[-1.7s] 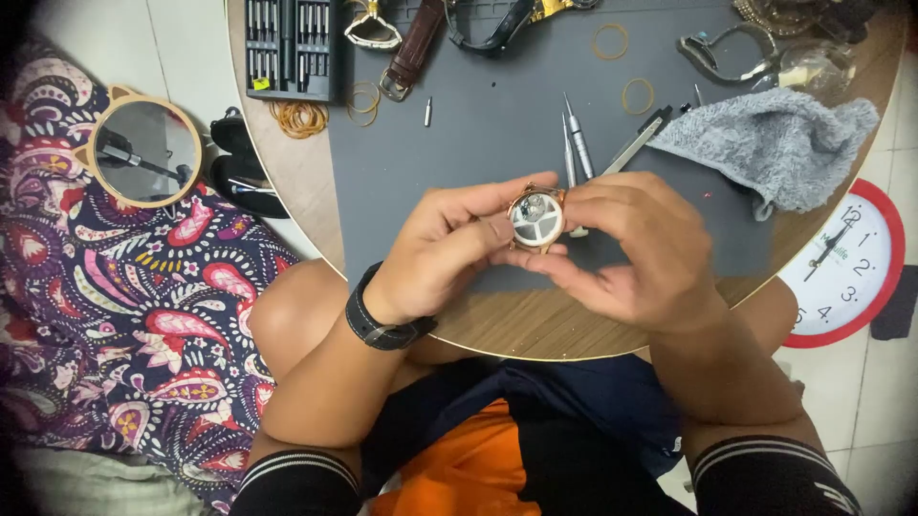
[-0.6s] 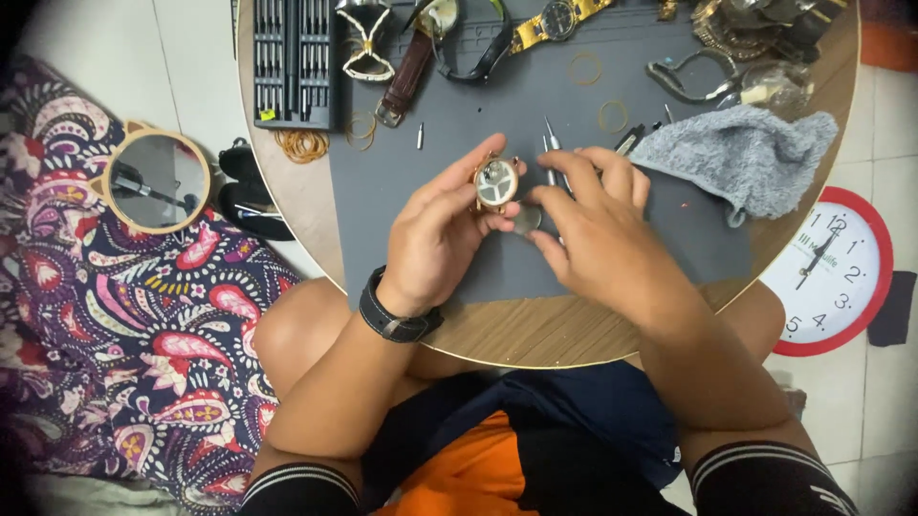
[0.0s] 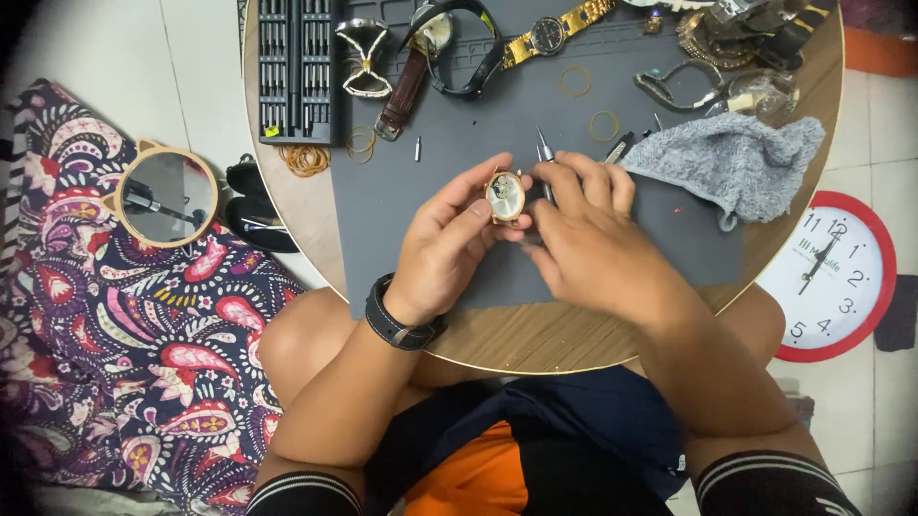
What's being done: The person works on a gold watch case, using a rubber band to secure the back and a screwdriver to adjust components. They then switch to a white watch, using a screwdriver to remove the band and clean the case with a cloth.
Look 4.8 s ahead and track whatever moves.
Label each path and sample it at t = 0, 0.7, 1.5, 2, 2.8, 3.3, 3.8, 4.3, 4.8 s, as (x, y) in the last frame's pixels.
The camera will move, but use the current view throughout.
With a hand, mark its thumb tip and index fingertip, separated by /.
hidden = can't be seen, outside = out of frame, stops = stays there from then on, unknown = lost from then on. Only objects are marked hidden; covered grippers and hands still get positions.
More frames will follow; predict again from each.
gold watch case: (505, 196) (501, 195) (516, 193) (527, 205) (533, 207) (534, 210) (532, 213) (536, 228) (520, 215)
round metal watch back cover: (532, 232) (541, 234) (516, 232) (539, 206) (538, 214) (538, 216) (533, 220) (526, 218) (519, 217)
left hand: (486, 206)/(507, 160) (479, 201)/(499, 157) (493, 213)/(507, 161) (505, 223)/(520, 170) (516, 228)/(527, 179) (528, 239)/(531, 181) (519, 231)/(527, 193) (534, 238)/(540, 215) (509, 210)/(521, 194)
right hand: (530, 247)/(539, 217) (542, 246)/(532, 231) (524, 235)/(508, 207) (562, 212)/(566, 182) (547, 213)/(554, 195) (538, 215)/(551, 199) (541, 219)/(544, 202) (547, 232)/(548, 224) (540, 223)/(528, 222)

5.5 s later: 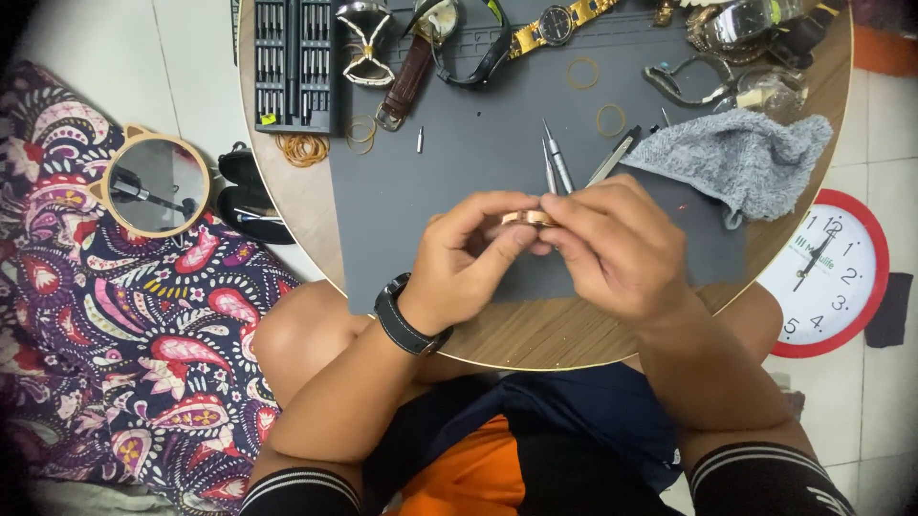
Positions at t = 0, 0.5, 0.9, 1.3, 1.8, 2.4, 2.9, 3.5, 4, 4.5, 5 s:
gold watch case: (526, 219) (542, 220) (540, 224) (544, 204) (490, 157) (487, 162) (490, 165) (505, 172) (470, 155) (446, 157) (447, 186)
round metal watch back cover: hidden hidden hidden hidden (489, 162) (485, 165) (488, 167) (502, 177) (466, 157) (440, 159) (438, 188)
tan rubber band: (581, 73) (581, 73) (581, 73) (581, 73) hidden hidden hidden (498, 172) (474, 177) (456, 242) (458, 250)
left hand: (532, 228)/(541, 198) (538, 230)/(543, 208) (546, 239)/(539, 243) (539, 216)/(540, 219) (481, 173)/(502, 152) (479, 177)/(490, 158) (489, 172)/(493, 162) (501, 185)/(508, 171) (452, 156)/(466, 142) (423, 154)/(443, 148) (427, 181)/(454, 170)
right hand: (550, 219)/(543, 194) (555, 220)/(549, 203) (552, 213)/(532, 205) (571, 199)/(548, 176) (578, 72)/(578, 64) (582, 71)/(589, 58) (561, 117)/(550, 148) (523, 249)/(528, 229) (490, 244)/(494, 227) (463, 285)/(483, 256) (461, 273)/(496, 257)

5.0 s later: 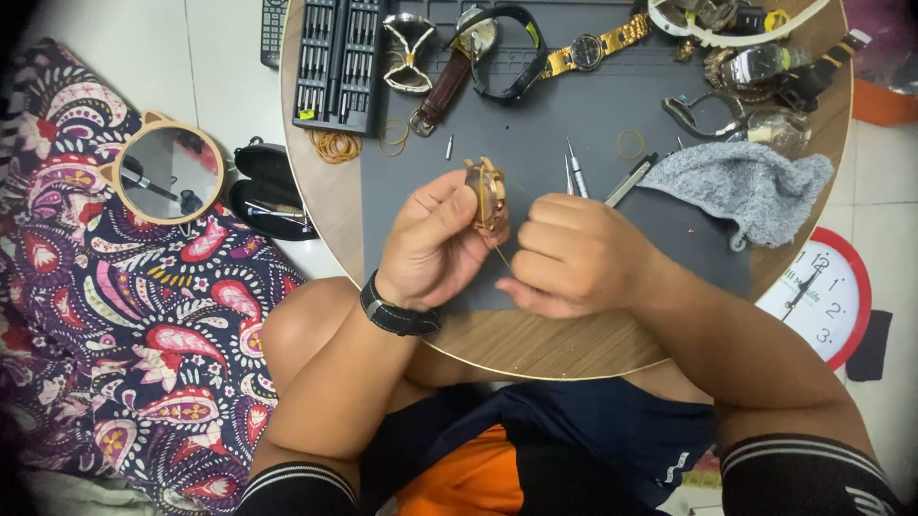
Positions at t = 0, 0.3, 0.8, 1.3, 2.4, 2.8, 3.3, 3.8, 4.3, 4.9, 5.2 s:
gold watch case: (486, 196) (514, 198) (451, 172) (460, 190) (470, 195) (470, 198) (455, 205) (502, 227) (524, 220) (498, 186) (508, 193)
round metal watch back cover: (478, 198) (511, 199) hidden hidden hidden hidden hidden (495, 228) (520, 223) (493, 188) (504, 196)
tan rubber band: (502, 255) (510, 230) (497, 233) (500, 238) (524, 233) (513, 237) (509, 227) (529, 234) (546, 223) (502, 198) (511, 197)
left hand: (468, 190)/(493, 182) (501, 198)/(515, 182) (437, 171)/(470, 140) (441, 187)/(474, 152) (454, 188)/(476, 152) (452, 186)/(479, 143) (443, 197)/(465, 161) (495, 228)/(512, 209) (526, 230)/(542, 208) (494, 184)/(500, 158) (502, 194)/(513, 166)
right hand: (500, 277)/(529, 265) (487, 288)/(521, 276) (514, 255)/(564, 254) (510, 250)/(556, 253) (580, 235)/(617, 249) (541, 232)/(581, 251) (608, 214)/(620, 246) (665, 237)/(544, 153) (623, 264)/(532, 190) (523, 264)/(501, 240) (520, 253)/(510, 240)

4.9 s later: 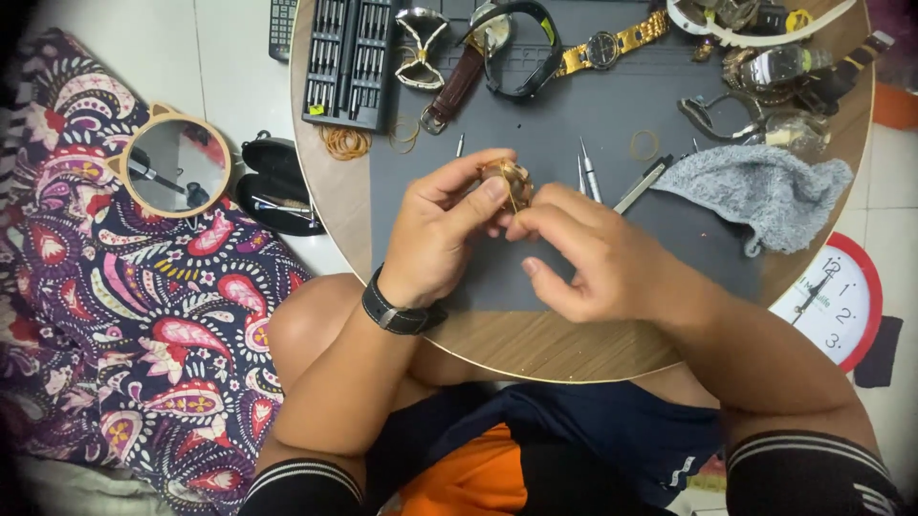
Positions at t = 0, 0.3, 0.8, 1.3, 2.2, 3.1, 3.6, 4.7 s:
gold watch case: (506, 183) (516, 191) (511, 189) (508, 195) (490, 240) (516, 195) (516, 194) (497, 193)
round metal watch back cover: (501, 185) (512, 194) (507, 195) (502, 195) hidden (513, 199) (514, 197) (491, 195)
tan rubber band: (511, 196) (520, 195) (521, 201) (507, 243) (531, 256) (517, 190) (520, 195) (501, 227)
left hand: (502, 181)/(508, 155) (510, 192)/(522, 163) (503, 185)/(515, 164) (493, 190)/(516, 176) (481, 233)/(509, 220) (519, 204)/(531, 182) (504, 195)/(528, 174) (475, 189)/(515, 175)
right hand: (530, 263)/(509, 239) (528, 253)/(518, 239) (533, 244)/(523, 232) (520, 301)/(515, 278) (618, 218)/(600, 173) (568, 296)/(544, 262) (554, 297)/(561, 277) (528, 252)/(532, 235)

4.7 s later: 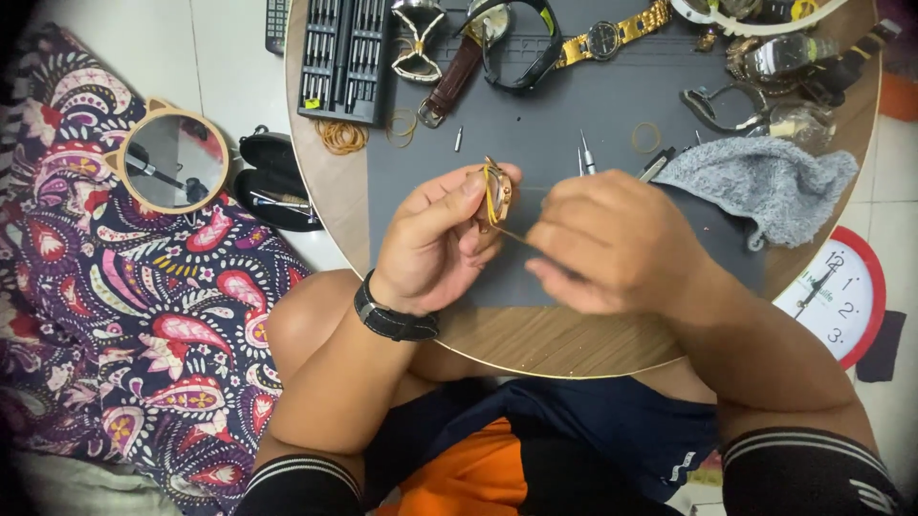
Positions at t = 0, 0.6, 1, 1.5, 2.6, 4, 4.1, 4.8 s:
gold watch case: (498, 192) (510, 209) (510, 227) (527, 247) (516, 195) (528, 197) (526, 195) (514, 173)
round metal watch back cover: (492, 193) (505, 209) hidden hidden hidden hidden hidden hidden
tan rubber band: (502, 226) (535, 233) (507, 260) (526, 247) (524, 191) (534, 190) (532, 186) (510, 166)
left hand: (475, 188)/(516, 174) (492, 192)/(537, 181) (492, 204)/(538, 203) (520, 254)/(536, 211) (524, 204)/(508, 207) (534, 202)/(523, 196) (529, 197)/(522, 195) (517, 186)/(507, 174)
right hand: (530, 252)/(533, 235) (574, 213)/(590, 231) (525, 319)/(534, 298) (651, 236)/(544, 238) (568, 240)/(523, 167) (574, 195)/(556, 145) (575, 199)/(560, 148) (554, 215)/(583, 126)

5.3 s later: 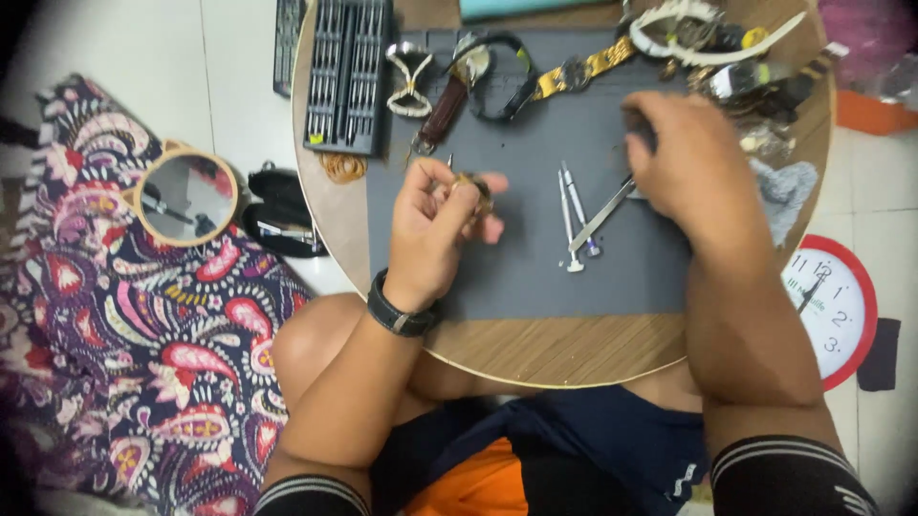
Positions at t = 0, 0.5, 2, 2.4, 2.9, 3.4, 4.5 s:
gold watch case: (473, 195) (497, 148) (543, 195) (493, 162) (474, 163) (498, 214) (503, 174)
tan rubber band: (470, 189) (496, 144) (536, 180) (489, 150) (470, 164) (494, 214) hidden
tan rubber band: hidden hidden (562, 201) (530, 188) (520, 215) (537, 223) (520, 196)
left hand: (473, 187)/(453, 183) (510, 157)/(515, 160) (544, 191)/(554, 154) (495, 157)/(499, 127) (458, 146)/(483, 122) (482, 198)/(509, 172) (488, 160)/(519, 153)
right hand: (630, 144)/(627, 107) (608, 136)/(600, 118) (579, 223)/(580, 203) (527, 274)/(522, 251) (527, 267)/(555, 259) (685, 162)/(638, 217) (543, 276)/(525, 246)

